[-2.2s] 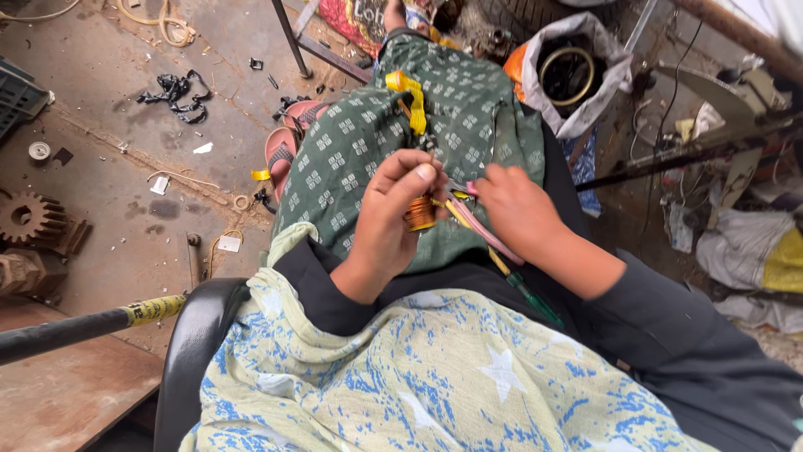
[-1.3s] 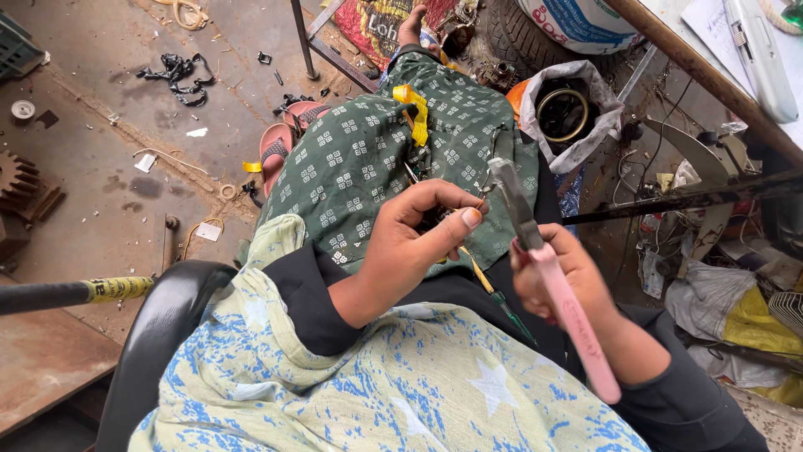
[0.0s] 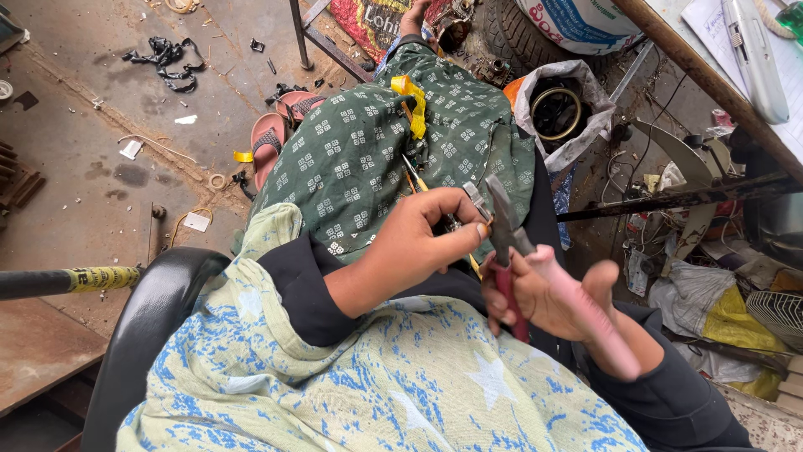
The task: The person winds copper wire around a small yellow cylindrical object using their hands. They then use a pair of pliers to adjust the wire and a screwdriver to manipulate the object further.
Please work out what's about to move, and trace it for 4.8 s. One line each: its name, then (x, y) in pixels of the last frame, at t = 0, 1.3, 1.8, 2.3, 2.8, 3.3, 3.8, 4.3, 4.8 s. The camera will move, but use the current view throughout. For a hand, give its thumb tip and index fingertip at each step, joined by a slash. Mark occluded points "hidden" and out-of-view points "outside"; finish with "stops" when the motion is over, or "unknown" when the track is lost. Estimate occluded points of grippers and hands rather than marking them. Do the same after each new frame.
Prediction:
small yellow bobbin with metal pins: (449, 226) (458, 245) (443, 244) (465, 248) (456, 195) (483, 262) (481, 228) (476, 225) (500, 272)
copper wire: (477, 225) (490, 257) (443, 244) (463, 252) (461, 204) (542, 243) (475, 231) (478, 232) (518, 224)
pliers with pink and red handles: (521, 257) (509, 254) (492, 249) (547, 249) stops
left hand: (482, 231)/(476, 238) (488, 251)/(479, 250) (459, 216)/(479, 212) (485, 271)/(493, 218) (442, 188)/(465, 195) (488, 283)/(494, 254) (469, 215)/(483, 216) (476, 230)/(481, 218) (492, 273)/(498, 242)
right hand: (612, 270)/(487, 270) (479, 286)/(479, 287) (483, 274)/(486, 227) (512, 251)/(514, 240) (495, 272)/(504, 260) (622, 206)/(612, 202) (537, 244)/(534, 213) (548, 272)/(528, 269) (548, 225)/(549, 178)

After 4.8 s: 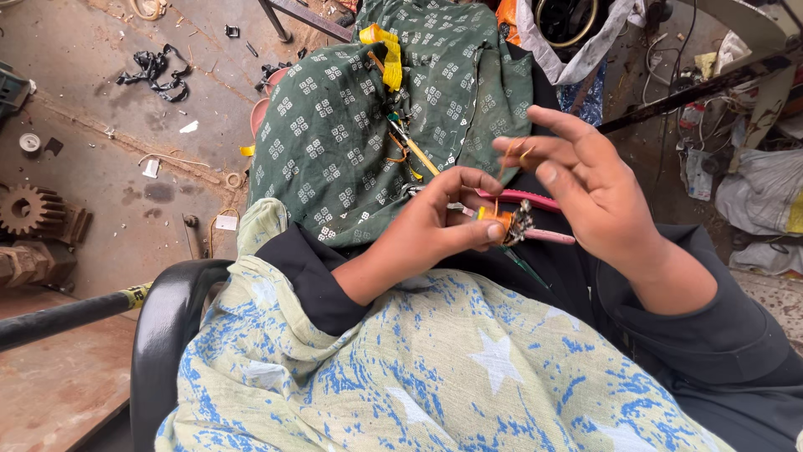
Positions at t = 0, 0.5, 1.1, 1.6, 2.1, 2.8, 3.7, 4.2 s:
small yellow bobbin with metal pins: (503, 225) (453, 163) (451, 164) (488, 188) (500, 206) (479, 191) (441, 157) (473, 230)
copper wire: (512, 169) (497, 226) (497, 222) (502, 213) (507, 169) (571, 194) (611, 165) (699, 61)
left hand: (494, 229)/(497, 191) (426, 154)/(453, 153) (423, 148)/(454, 154) (477, 198)/(483, 174) (479, 213)/(493, 188) (470, 191)/(492, 171) (441, 166)/(436, 142) (457, 243)/(490, 222)
right hand: (544, 166)/(535, 110) (514, 233)/(505, 196) (515, 224)/(499, 210) (558, 217)/(538, 182) (554, 158)/(544, 145) (606, 180)/(608, 148) (671, 151)/(648, 155) (687, 112)/(772, 41)

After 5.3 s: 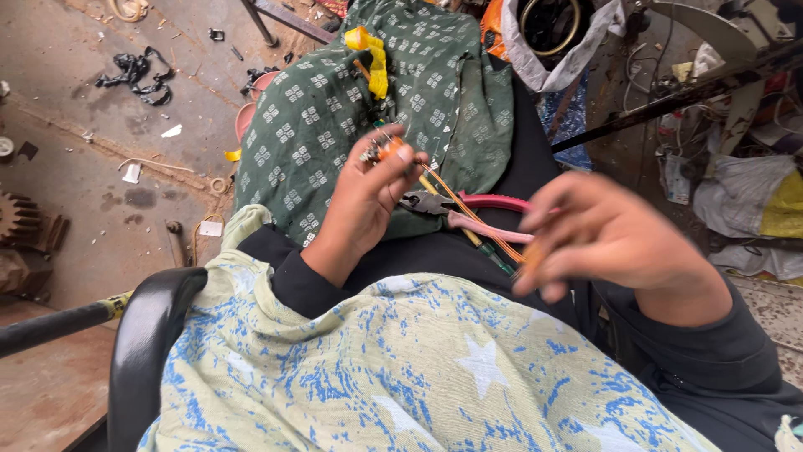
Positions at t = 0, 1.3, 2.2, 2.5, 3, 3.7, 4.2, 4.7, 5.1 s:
small yellow bobbin with metal pins: (385, 152) (462, 227) (431, 163) (432, 163) (430, 162) (374, 124) (410, 151) (437, 193) (432, 191)
copper wire: (531, 257) (612, 91) (539, 237) (599, 176) (624, 198) (625, 211) (658, 287) (642, 119) (569, 161)
left hand: (404, 152)/(402, 126) (483, 254)/(488, 225) (443, 176)/(444, 146) (449, 183)/(449, 145) (426, 175)/(439, 167) (379, 138)/(368, 113) (413, 166)/(412, 138) (429, 211)/(444, 186) (451, 216)/(459, 171)
right hand: (552, 263)/(534, 224) (640, 95)/(660, 50) (572, 231)/(565, 221) (649, 177)/(644, 157) (664, 212)/(670, 195) (672, 212)/(680, 187) (719, 269)/(724, 259) (637, 129)/(666, 126) (594, 185)/(620, 145)

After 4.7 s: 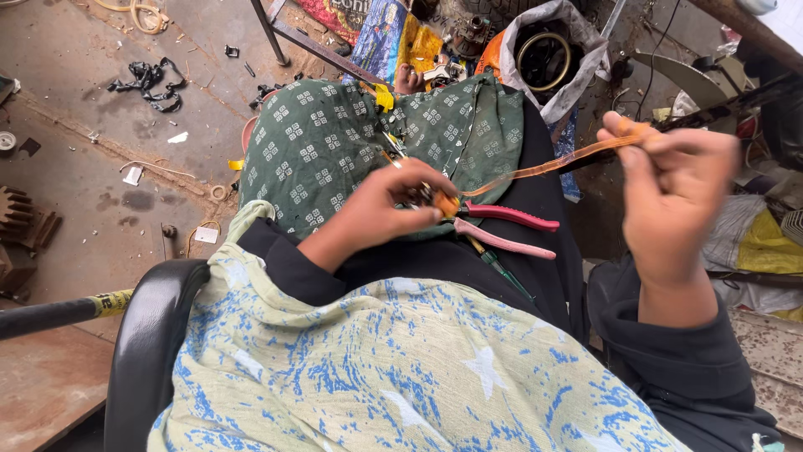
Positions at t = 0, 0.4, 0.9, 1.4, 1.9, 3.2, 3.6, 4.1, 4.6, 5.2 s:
small yellow bobbin with metal pins: (440, 201) (436, 198) hidden hidden hidden (451, 242) (430, 215) (402, 180) (416, 242) (429, 234)
copper wire: (631, 136) (566, 171) (516, 276) (531, 272) (523, 238) (575, 209) (521, 229) (530, 224) (543, 223) (603, 117)
left hand: (432, 218)/(448, 195) (454, 223)/(463, 181) (435, 196)/(441, 201) (458, 214)/(465, 225) (467, 240)/(474, 239) (487, 202)/(490, 216) (454, 193)/(454, 219) (472, 243)/(489, 257) (459, 196)/(464, 224) (468, 202)/(482, 216)
right hand: (627, 144)/(652, 141) (588, 190)/(611, 153) (523, 273)/(506, 246) (536, 283)/(501, 232) (518, 261)/(513, 159) (676, 194)/(636, 79) (552, 254)/(536, 169) (559, 214)/(557, 120) (541, 220)/(546, 139) (638, 151)/(661, 64)

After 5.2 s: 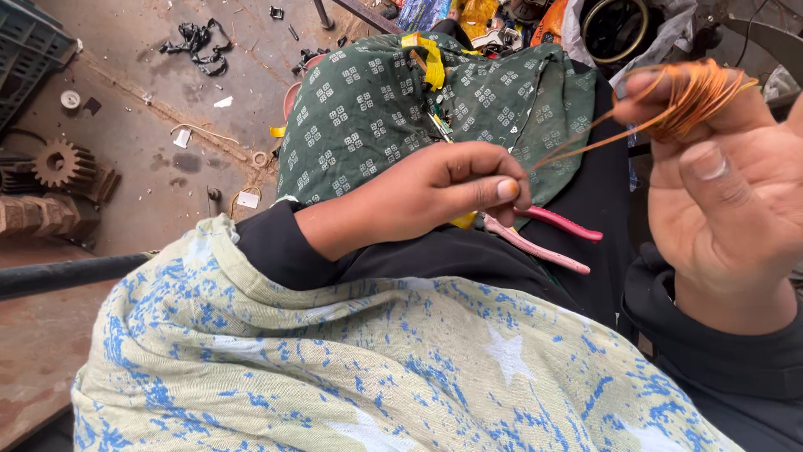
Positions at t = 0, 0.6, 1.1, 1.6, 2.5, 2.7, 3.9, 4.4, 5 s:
small yellow bobbin with metal pins: (463, 220) (485, 196) (497, 187) (471, 111) (445, 121) (460, 152) (401, 121) hidden hidden
copper wire: (690, 98) (677, 107) (734, 82) (720, 66) (757, 105) (768, 130) (628, 111) (558, 150) (509, 192)
left hand: (510, 188)/(524, 205) (491, 222)/(512, 196) (479, 206)/(517, 150) (439, 108)/(456, 85) (443, 135)/(455, 99) (464, 164)/(473, 132) (414, 150)/(418, 102) (472, 234)/(485, 165) (472, 203)/(472, 187)
right hand: (733, 142)/(776, 32) (713, 152)/(771, 44) (770, 126)/outside (738, 91)/(799, 21) (789, 126)/outside (775, 149)/outside (619, 132)/(619, 84) (572, 169)/(547, 117) (519, 201)/(501, 140)

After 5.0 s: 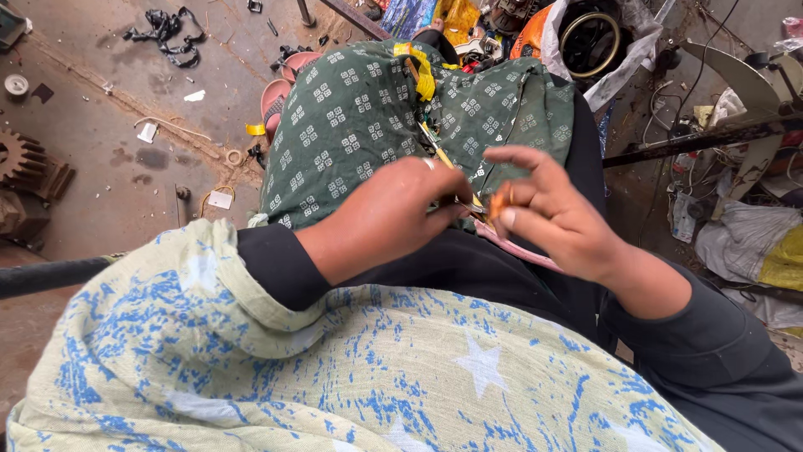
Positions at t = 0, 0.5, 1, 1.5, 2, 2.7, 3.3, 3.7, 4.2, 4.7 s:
small yellow bobbin with metal pins: hidden hidden hidden (453, 215) (465, 201) (489, 195) (476, 189) (471, 192) (493, 216) (516, 238)
copper wire: (501, 205) (485, 208) (486, 194) (484, 191) (570, 157) (567, 204) (543, 192) (544, 196) (546, 200) (550, 250)
left hand: (465, 214)/(465, 199) (476, 208)/(492, 175) (480, 209)/(478, 187) (477, 191)/(464, 143) (470, 227)/(480, 190) (482, 214)/(500, 203) (462, 189)/(484, 204) (471, 182)/(476, 224) (485, 194)/(489, 254) (514, 233)/(492, 285)
right hand: (510, 214)/(494, 153) (494, 214)/(480, 149) (489, 209)/(485, 147) (471, 200)/(466, 158) (570, 156)/(579, 139) (512, 228)/(536, 185) (510, 207)/(515, 184) (519, 210)/(531, 197) (595, 187)/(569, 184) (663, 205)/(639, 224)

